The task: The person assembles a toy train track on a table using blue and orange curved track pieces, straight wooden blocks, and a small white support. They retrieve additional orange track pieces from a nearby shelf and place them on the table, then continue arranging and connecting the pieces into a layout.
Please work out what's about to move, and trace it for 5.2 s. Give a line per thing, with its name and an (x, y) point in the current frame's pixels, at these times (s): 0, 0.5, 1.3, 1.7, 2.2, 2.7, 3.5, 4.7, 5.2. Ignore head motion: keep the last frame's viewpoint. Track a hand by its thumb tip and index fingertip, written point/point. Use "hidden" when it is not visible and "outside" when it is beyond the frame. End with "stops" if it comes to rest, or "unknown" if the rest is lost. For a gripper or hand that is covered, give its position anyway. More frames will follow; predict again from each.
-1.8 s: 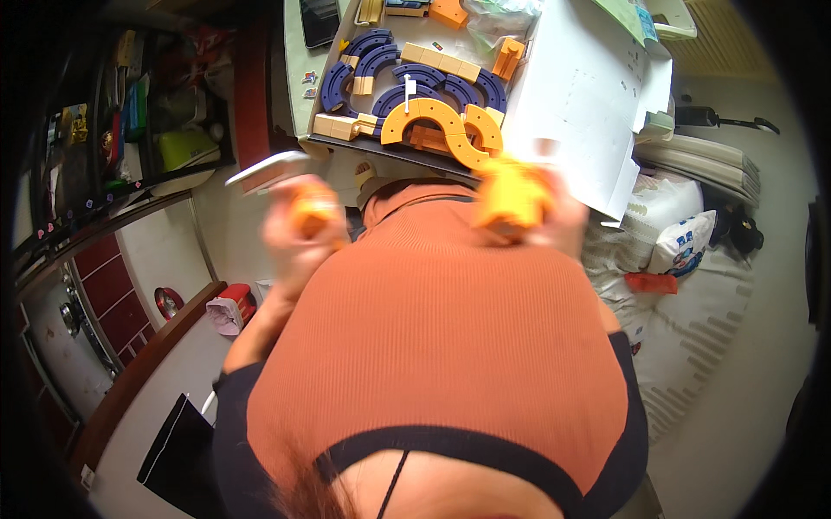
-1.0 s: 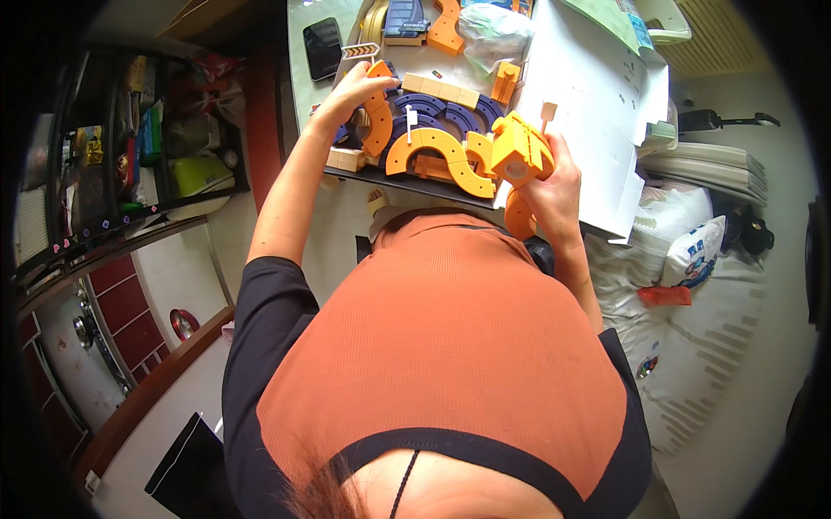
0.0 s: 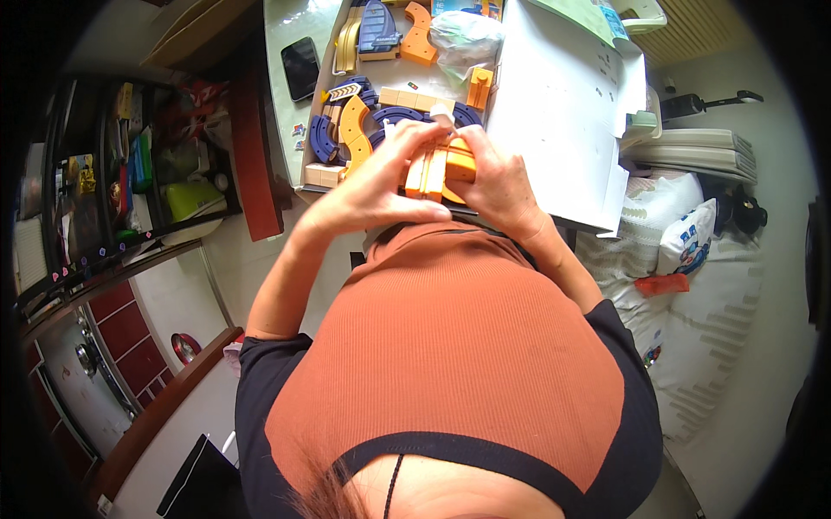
orange support block: (426, 174) (415, 235) (413, 242) (410, 243) (404, 251) (338, 236) (352, 158) (429, 124) (436, 121)
orange S-curve track with small signpost: (460, 162) (444, 219) (450, 227) (445, 230) (438, 233) (490, 211) (460, 109) (460, 110) (461, 99)
left hand: (442, 209)/(443, 130) (440, 249)/(427, 200) (440, 254)/(427, 205) (437, 254)/(422, 205) (432, 268)/(419, 216) (374, 250)/(351, 201) (368, 156)/(359, 137) (426, 123)/(414, 89) (426, 123)/(427, 99)
right hand: (445, 172)/(457, 140) (432, 233)/(442, 202) (429, 239)/(442, 208) (425, 240)/(442, 210) (427, 255)/(435, 219) (481, 215)/(493, 196) (418, 94)/(432, 70) (463, 122)/(470, 100) (456, 138)/(465, 107)

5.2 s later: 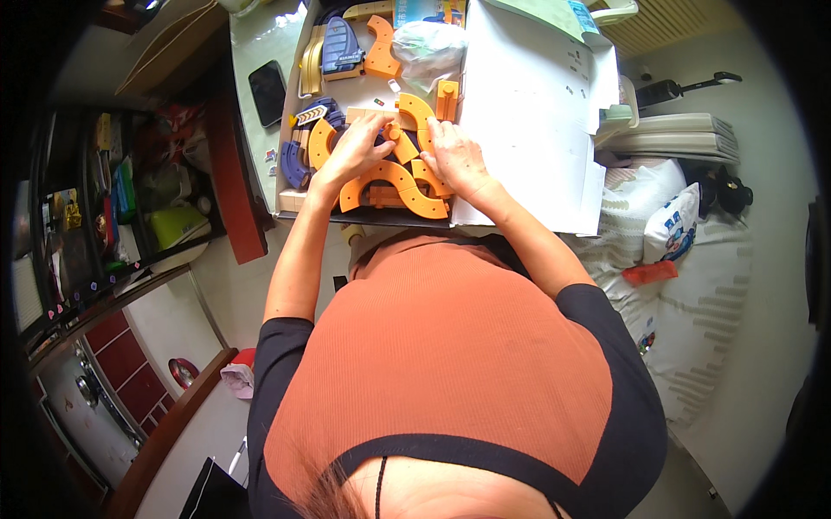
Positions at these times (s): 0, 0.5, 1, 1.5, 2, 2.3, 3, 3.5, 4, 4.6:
left hand: (394, 143)/(393, 118) (403, 112)/(413, 91) (380, 178)/(386, 158) (257, 304)/(253, 291) (175, 312)/(170, 301) (143, 308)/(139, 298) (126, 270)/(125, 257) (119, 190)/(120, 180) (117, 140)/(117, 134) (72, 135)/(70, 127)
right hand: (425, 155)/(432, 123) (455, 103)/(455, 86) (464, 104)/(458, 85) (281, 208)/(265, 203) (203, 212)/(198, 209) (153, 205)/(149, 200) (120, 201)/(120, 195) (65, 130)/(64, 130) unknown

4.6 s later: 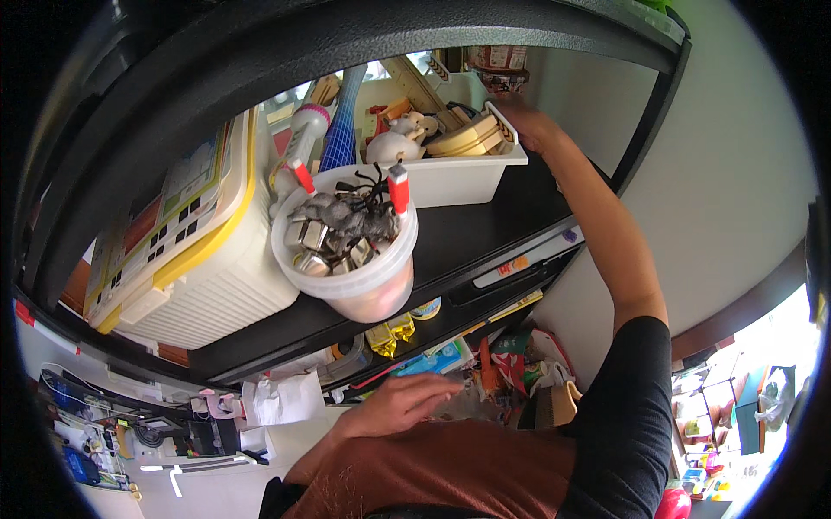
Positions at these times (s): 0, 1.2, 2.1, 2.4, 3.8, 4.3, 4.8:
white plastic toy bin: (422, 145) (521, 160) (602, 236) (643, 304) outside hidden hidden
blue racket and white toy wand bunch: (325, 134) (444, 113) (549, 183) (618, 241) outside outside outside
wooden curved track: (467, 138) (595, 170) (665, 283) (685, 377) outside hidden hidden
left hand: (436, 400)/(455, 386) (431, 325)/(446, 303) (453, 321)/(464, 299) (421, 463)/(445, 460) unknown
right hand: (481, 96)/(478, 109) (631, 145)/(621, 155) (706, 264)/(690, 269) (728, 370)/(710, 359) unknown

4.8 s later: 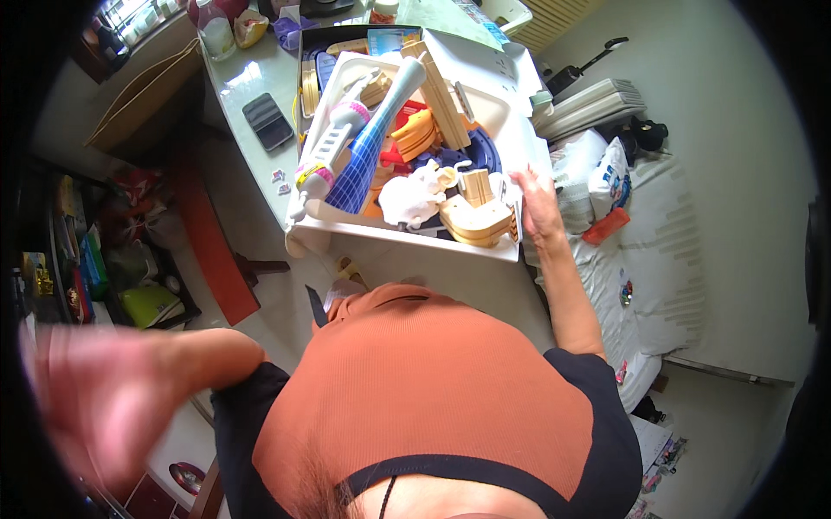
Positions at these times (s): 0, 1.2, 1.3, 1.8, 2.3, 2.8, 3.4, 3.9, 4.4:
white plastic toy bin: (413, 162) (410, 129) (409, 126) (428, 137) (414, 140) stops
blue racket and white toy wand bunch: (353, 145) (379, 148) (378, 149) (373, 134) (284, 164) (248, 162) (262, 122) (260, 134) (265, 168)
short orange curved track: hidden hidden hidden hidden (405, 258) (296, 201) (302, 155) (298, 176) (298, 176)
wooden curved track: (476, 219) (463, 152) (463, 151) (481, 158) (488, 158) (488, 158) (488, 158) (463, 151) (467, 143)
straight wooden track: (475, 187) (457, 133) (457, 132) (475, 142) (473, 144) (471, 147) (471, 147) (466, 139) (461, 131)
right hand: (511, 172)/(505, 162) (478, 108)/(479, 112) (476, 107)/(477, 110) (494, 126)/(507, 108) (443, 162)/(425, 141) (456, 181)/(452, 163) (487, 191)/(485, 178) (463, 161)/(464, 131) (464, 154)/(462, 114)

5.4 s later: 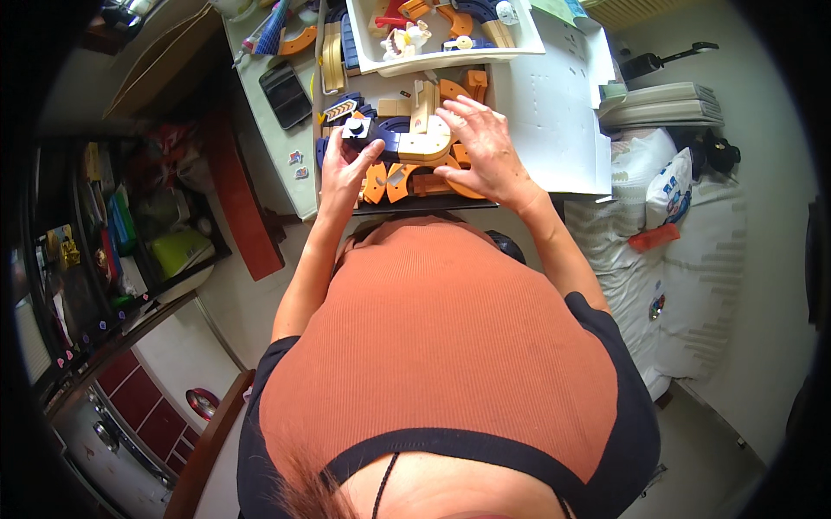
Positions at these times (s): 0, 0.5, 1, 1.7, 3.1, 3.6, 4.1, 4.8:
blue curved track with white signal: (373, 135) (350, 202) (336, 212) (333, 81) (340, 108) stops
wooden curved track: (427, 143) (384, 230) (374, 234) (455, 157) (447, 143) (412, 164) (399, 175) (469, 121)
straight wooden track: (423, 105) (394, 97) stops
white two-post sign: hidden hidden hidden (451, 141) (429, 131) (389, 135) (386, 142) (387, 94)
left hand: (383, 142)/(368, 129) (360, 181)/(357, 156) (344, 179)/(343, 176) (348, 75)/(335, 63) (431, 149)/(435, 133) (383, 129)/(392, 134) (371, 131)/(382, 136) (384, 98)/(387, 102)
right hand: (437, 171)/(439, 110) (371, 249)/(369, 210) (371, 251)/(372, 219) (435, 171)/(443, 151) (426, 156)/(443, 140) (411, 171)/(402, 142) (405, 168)/(395, 149) (460, 138)/(482, 101)

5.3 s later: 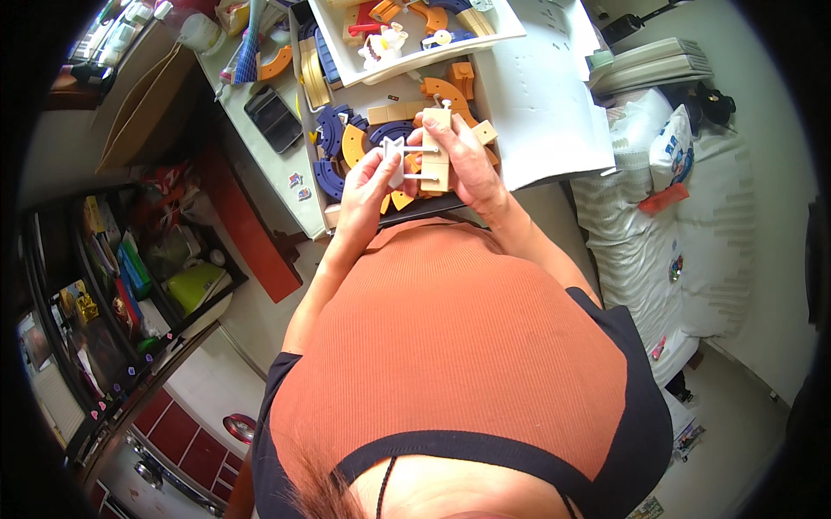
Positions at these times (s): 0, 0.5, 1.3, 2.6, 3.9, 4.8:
wooden curved track: (482, 134) (482, 134) (482, 134) (482, 134) (455, 115) (368, 111)
straight wooden track: (436, 151) (421, 193) (429, 193) (385, 118) (405, 137) (401, 136)
white two-post sign: (401, 162) (399, 201) (403, 208) (401, 143) (413, 162) (410, 162)
left hand: (396, 154)/(410, 161) (389, 177)/(404, 194) (422, 219)/(408, 187) (364, 180)/(362, 172) (416, 170)/(411, 136) (375, 135)/(361, 121)
right hand: (428, 121)/(419, 120) (411, 151)/(411, 155) (422, 150)/(416, 167) (391, 110)/(391, 105) (454, 127)/(464, 96) (392, 103)/(396, 93)

